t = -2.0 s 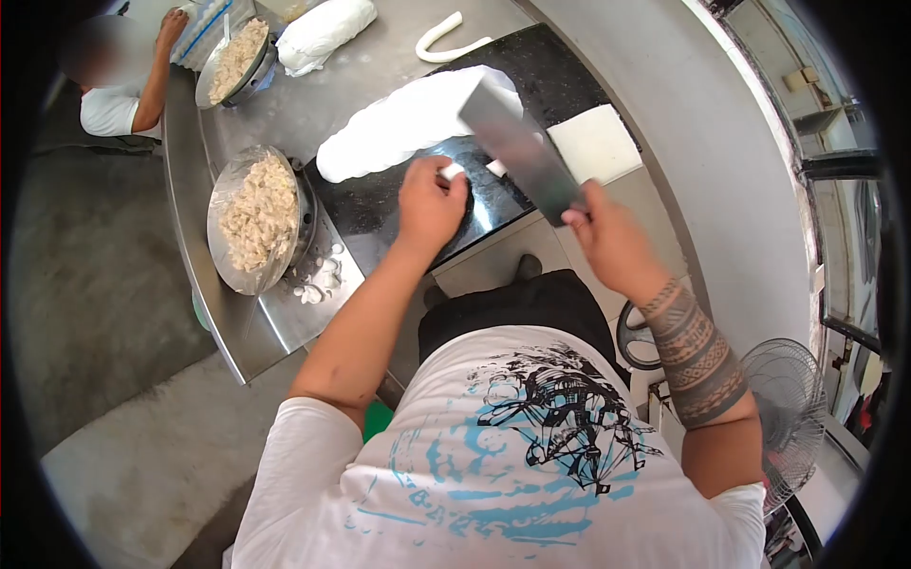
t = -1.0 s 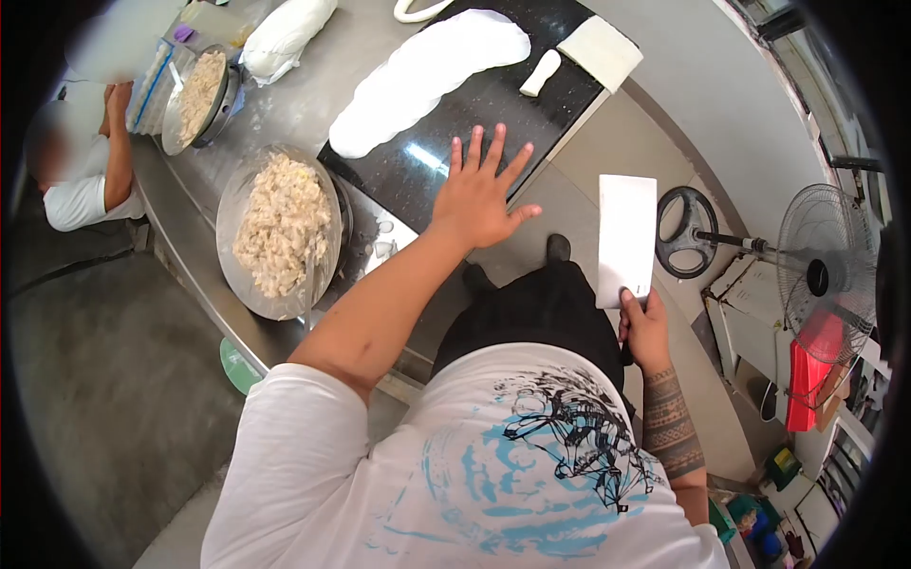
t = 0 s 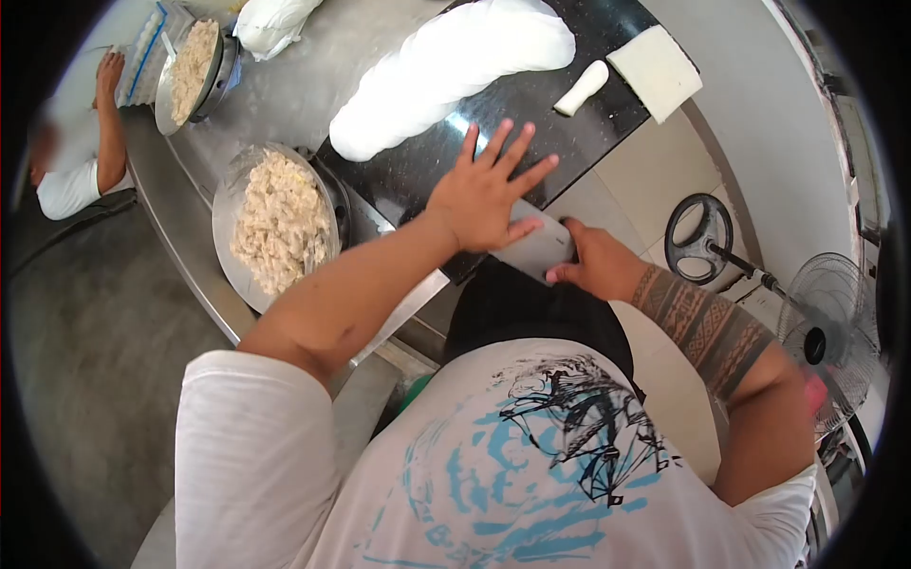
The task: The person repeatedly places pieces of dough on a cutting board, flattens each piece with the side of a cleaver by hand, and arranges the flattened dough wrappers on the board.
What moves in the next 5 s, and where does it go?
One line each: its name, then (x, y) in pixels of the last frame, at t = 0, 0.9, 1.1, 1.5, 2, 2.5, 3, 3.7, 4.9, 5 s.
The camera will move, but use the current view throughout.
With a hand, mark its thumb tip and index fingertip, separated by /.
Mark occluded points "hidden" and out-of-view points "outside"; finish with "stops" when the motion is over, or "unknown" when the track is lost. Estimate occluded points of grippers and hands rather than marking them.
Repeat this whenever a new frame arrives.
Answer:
steel cleaver with black handle: (530, 242) (513, 244) (542, 224) (521, 204) (560, 239) (584, 229) (522, 254) (548, 231) (586, 195) (548, 181)
small white dough piece: hidden hidden (471, 240) (471, 240) (480, 232) (480, 223) (484, 228) (487, 234) (467, 202) (467, 204)
left hand: (537, 226)/(555, 163) (530, 227)/(566, 167) (555, 216)/(591, 158) (521, 161)/(550, 117) (464, 190)/(474, 180) (456, 188)/(443, 176) (542, 236)/(575, 180) (564, 221)/(603, 165) (465, 184)/(462, 165) (464, 187)/(462, 166)
right hand: (553, 278)/(566, 241) (533, 279)/(550, 244) (552, 269)/(569, 240) (539, 238)/(555, 211) (595, 278)/(612, 260) (600, 289)/(613, 270) (536, 295)/(553, 254) (557, 270)/(571, 238) (602, 255)/(617, 234) (554, 243)/(573, 229)

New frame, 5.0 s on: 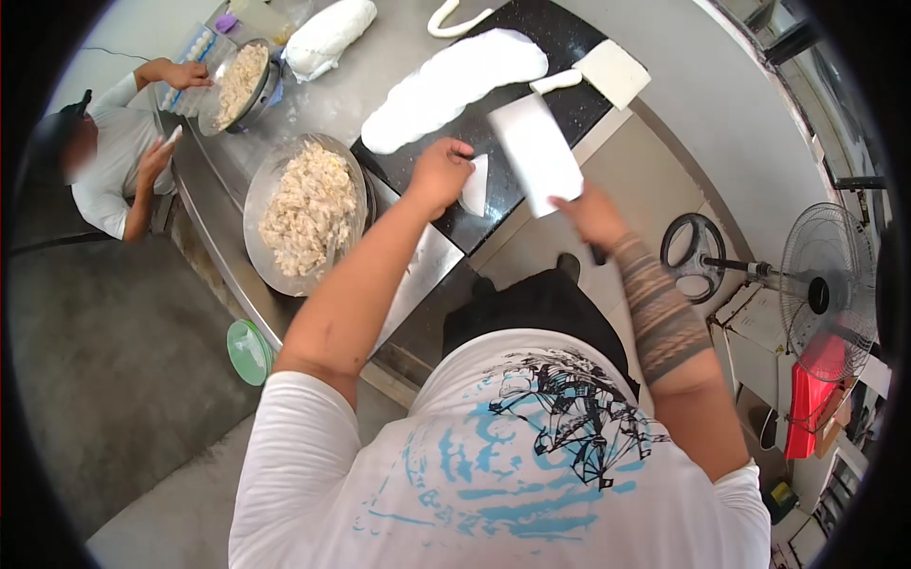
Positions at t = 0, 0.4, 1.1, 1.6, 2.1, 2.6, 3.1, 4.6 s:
steel cleaver with black handle: (538, 156) (505, 210) (617, 101) (576, 99) (620, 104) (604, 231) (595, 191) (518, 182)
small white dough piece: (474, 185) (439, 124) hidden hidden hidden hidden hidden hidden
small white dough piece: hidden hidden hidden hidden (470, 180) hidden hidden (484, 203)
left hand: (471, 169)/(469, 154) (420, 118)/(417, 98) (549, 93)/(538, 73) (548, 106)/(535, 95) (479, 176)/(478, 164) (524, 199)/(513, 154) (539, 165)/(520, 110) (527, 168)/(549, 119)
right hand: (550, 204)/(565, 199) (530, 252)/(543, 236) (641, 145)/(638, 140) (633, 134)/(630, 125) (628, 135)/(625, 145) (613, 275)/(615, 278) (613, 240)/(621, 230) (536, 214)/(552, 193)

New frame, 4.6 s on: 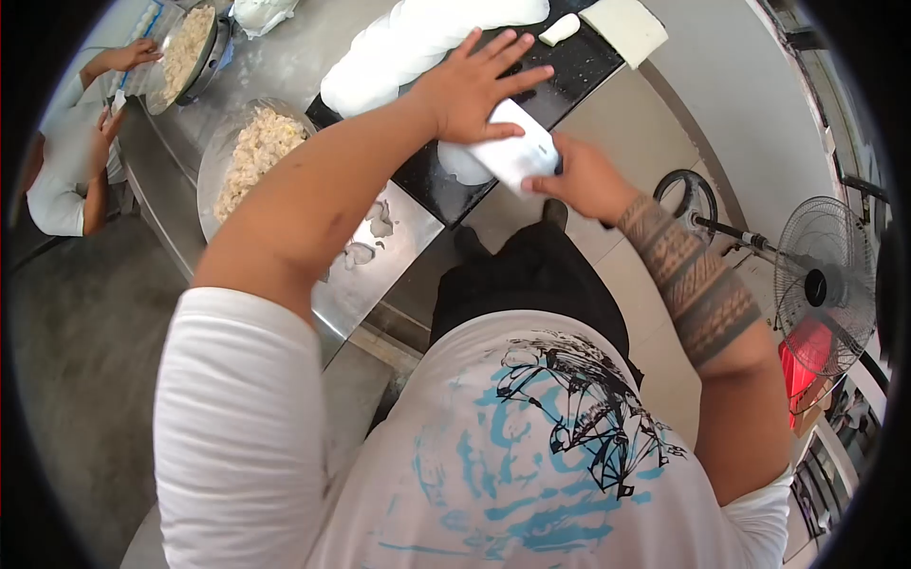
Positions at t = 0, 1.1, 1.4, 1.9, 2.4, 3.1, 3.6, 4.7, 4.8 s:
steel cleaver with black handle: (510, 145) (510, 157) (541, 140) (546, 205) (486, 193) (616, 92) (598, 45) (655, 33) (661, 35)
small white dough piece: (464, 164) (464, 164) (464, 164) (468, 165) (459, 135) hidden hidden hidden hidden
folded white cloth: (625, 28) (625, 28) (625, 28) (625, 28) (625, 28) (625, 28) (625, 28) (604, 6) (606, 7)
left hand: (520, 129)/(551, 73) (518, 135)/(546, 71) (555, 116)/(582, 63) (496, 126)/(477, 125) (451, 120)/(457, 95) (523, 52)/(498, 24) (551, 53)/(539, 38) (470, 172)/(461, 163) (493, 165)/(472, 134)
right hand: (530, 183)/(549, 158) (529, 197)/(541, 168) (559, 174)/(571, 154) (591, 249)/(609, 232) (503, 233)/(524, 213) (638, 157)/(636, 148) (671, 94)/(668, 83) (679, 69)/(693, 73) (690, 72)/(706, 82)

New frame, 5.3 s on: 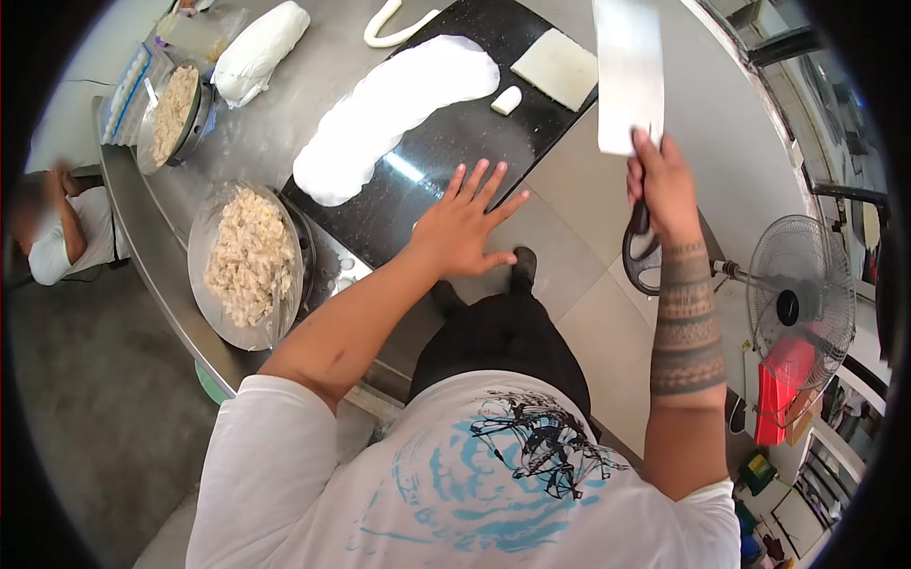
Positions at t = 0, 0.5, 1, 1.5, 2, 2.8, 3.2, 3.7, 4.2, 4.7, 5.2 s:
steel cleaver with black handle: (629, 77) (501, 196) (480, 254) (463, 249) (467, 252) (493, 188) (488, 240) (503, 245) (430, 270) (488, 235) (600, 73)
short white dough strip: (507, 100) (507, 100) (507, 100) (507, 100) (507, 100) (507, 100) (507, 100) (507, 100) (507, 100) (507, 100) (511, 68)
small white dough piece: (426, 244) (434, 234) (434, 234) (434, 234) (434, 234) (434, 234) (434, 234) (431, 233) (402, 247) (352, 147) hidden
left hand: (514, 261)/(526, 193) (418, 145)/(379, 104) (489, 240)/(493, 180) (471, 235)/(483, 173) (483, 230)/(503, 169) (501, 176)/(520, 114) (505, 220)/(532, 167) (459, 198)/(442, 209) (408, 204)/(411, 184) (330, 141)/(334, 125) (504, 85)/(497, 67)
right hand: (634, 130)/(633, 149) (536, 248)/(541, 232) (507, 283)/(510, 253) (484, 283)/(493, 254) (489, 276)/(503, 249) (516, 230)/(528, 200) (502, 276)/(514, 252) (538, 289)/(554, 270) (448, 298)/(467, 275) (527, 276)/(538, 264) (634, 139)/(624, 138)

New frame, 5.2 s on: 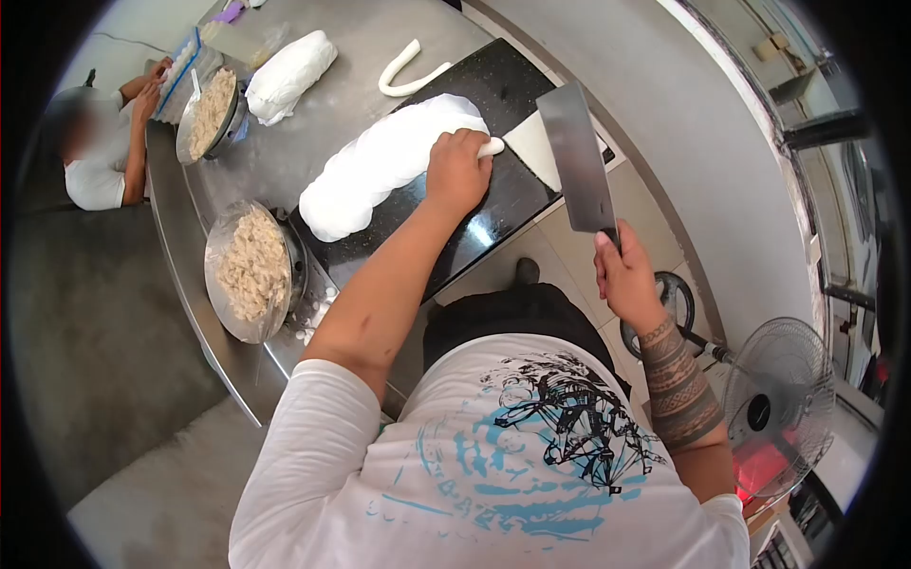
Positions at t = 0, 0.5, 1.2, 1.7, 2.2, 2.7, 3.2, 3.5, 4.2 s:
steel cleaver with black handle: (578, 161) (501, 212) (561, 175) (559, 312) (564, 327) (423, 305) (439, 264) (440, 314) (463, 282)
short white dough strip: (490, 147) (469, 190) (443, 189) stops
small white dough piece: hidden hidden (391, 272) (389, 291) (393, 288) (397, 285) stops
left hand: (489, 156)/(485, 139) (473, 208)/(457, 198) (393, 277)/(393, 264) (394, 303)/(392, 284) (469, 311)/(479, 253) (429, 296)/(448, 247) (444, 245)/(460, 199) (451, 307)/(478, 262) (472, 265)/(499, 220)
right hand: (596, 236)/(589, 232) (562, 269)/(562, 248) (576, 214)/(570, 234) (555, 352)/(551, 363) (548, 375)/(560, 376) (442, 336)/(458, 314) (455, 297)/(479, 275) (453, 338)/(476, 316) (470, 313)/(494, 295)

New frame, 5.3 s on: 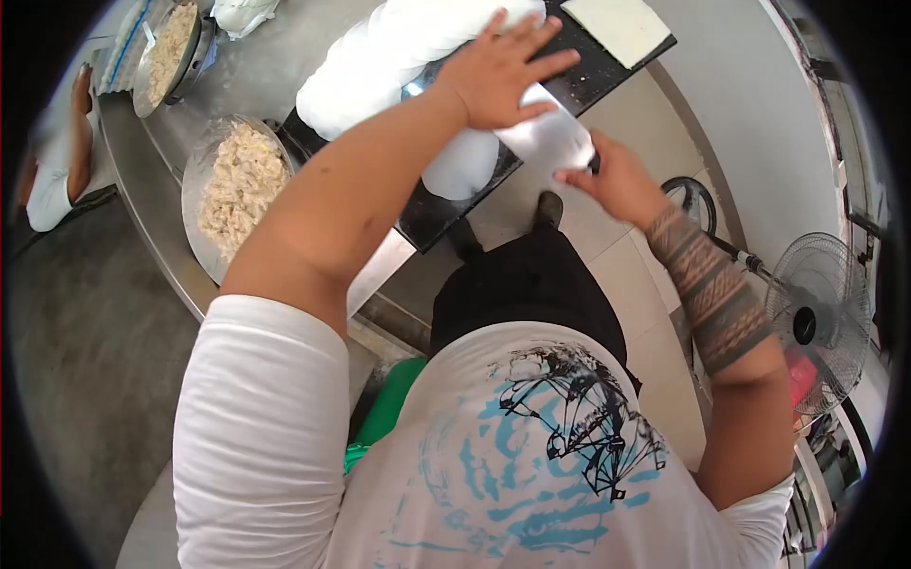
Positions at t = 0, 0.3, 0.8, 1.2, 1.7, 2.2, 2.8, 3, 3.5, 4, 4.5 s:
steel cleaver with black handle: (541, 135) (541, 187) (472, 201) (507, 199) (665, 45) (636, 71) (626, 249) (641, 258) (534, 156) (519, 195) (507, 207)
short white dough strip: (515, 44) (515, 44) (515, 44) (515, 44) (532, 12) (457, 160) (458, 167) (458, 169) (458, 174) hidden hidden
small white dough piece: (461, 165) (456, 168) (434, 177) (384, 74) hidden hidden hidden hidden hidden hidden hidden
left hand: (549, 104)/(577, 55) (504, 121)/(481, 120) (443, 156)/(443, 129) (354, 67)/(352, 48) (515, 36)/(508, 13) (450, 168)/(451, 156) (509, 166)/(487, 109) (535, 182)/(528, 112) (484, 101)/(446, 34) (525, 179)/(545, 115) (516, 190)/(548, 129)
right hand: (561, 173)/(580, 152) (572, 244)/(592, 226) (494, 241)/(521, 219) (537, 256)/(557, 240) (680, 118)/(677, 116) (648, 113)/(646, 128) (614, 292)/(616, 299) (627, 307)/(630, 310) (571, 219)/(586, 194) (549, 232)/(560, 204) (526, 241)/(545, 214)

